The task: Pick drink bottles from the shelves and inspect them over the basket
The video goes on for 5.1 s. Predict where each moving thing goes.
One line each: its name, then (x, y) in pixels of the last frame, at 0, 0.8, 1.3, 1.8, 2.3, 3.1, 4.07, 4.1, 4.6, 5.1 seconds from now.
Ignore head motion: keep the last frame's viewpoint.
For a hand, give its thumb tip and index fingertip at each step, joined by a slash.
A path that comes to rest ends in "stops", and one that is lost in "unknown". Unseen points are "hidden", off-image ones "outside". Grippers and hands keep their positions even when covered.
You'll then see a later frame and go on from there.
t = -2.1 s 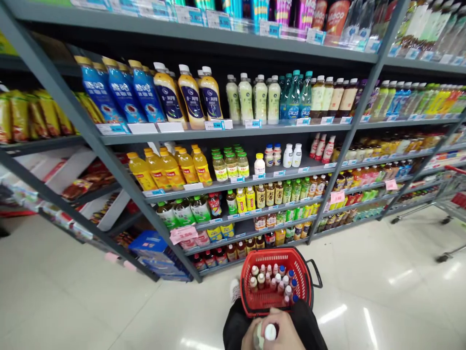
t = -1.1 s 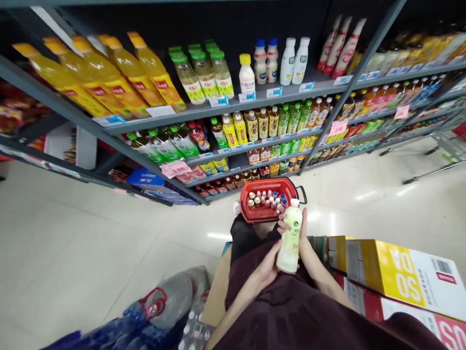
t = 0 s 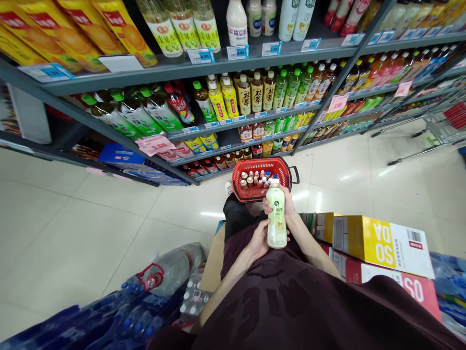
left hand: (270, 218)/(284, 220) (271, 218)/(285, 221) (268, 218)/(283, 221) (269, 218)/(283, 221) (269, 217)/(283, 220) (274, 225)/(283, 220) (271, 220)/(284, 220) (271, 220)/(283, 220) (273, 226)/(283, 220) (270, 219)/(273, 214)

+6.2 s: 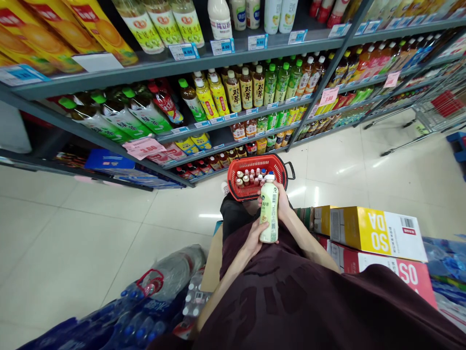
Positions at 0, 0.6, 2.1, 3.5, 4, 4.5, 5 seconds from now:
left hand: (269, 223)/(272, 213) (267, 217)/(268, 210) (270, 221)/(268, 210) (266, 223)/(263, 209) stops

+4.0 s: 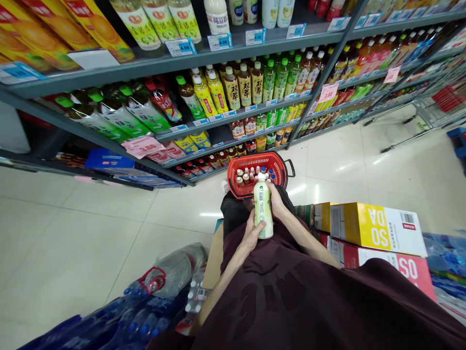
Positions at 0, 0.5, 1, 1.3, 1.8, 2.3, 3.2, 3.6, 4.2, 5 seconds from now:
left hand: (267, 221)/(261, 205) (267, 222)/(262, 207) (265, 218)/(263, 207) (266, 215)/(263, 207) (267, 215)/(262, 207) (261, 212)/(262, 212) (259, 217)/(275, 219) (262, 216)/(277, 221) (260, 217)/(276, 220) (259, 216)/(274, 218)
right hand: (267, 181)/(257, 190) (268, 181)/(257, 189) (267, 181)/(259, 189) (266, 181)/(260, 189) (270, 182)/(266, 186) (265, 184)/(265, 188) (269, 182)/(264, 185) (270, 182)/(265, 185) (268, 182)/(263, 186) (266, 182)/(262, 187)

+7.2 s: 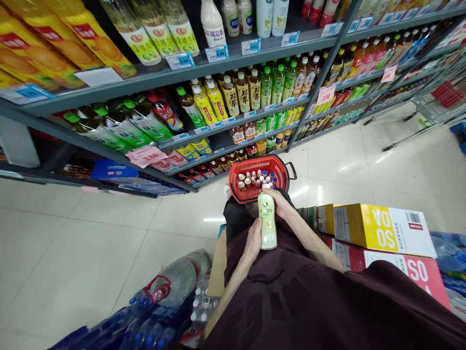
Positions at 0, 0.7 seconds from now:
right hand: (263, 188)/(262, 191) (275, 187)/(270, 185)

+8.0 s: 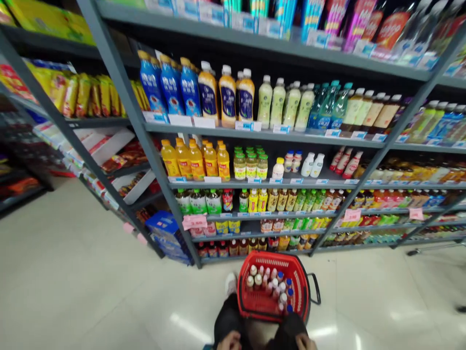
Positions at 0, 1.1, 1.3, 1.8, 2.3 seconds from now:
left hand: (245, 332)/(244, 327) (245, 343)/(246, 338) (245, 343)/(247, 336) (244, 342)/(244, 338) (242, 338)/(242, 335)
right hand: (289, 319)/(290, 319) (311, 329)/(311, 320) (310, 330)/(307, 327) (309, 327)/(310, 327) (307, 325)/(304, 337)

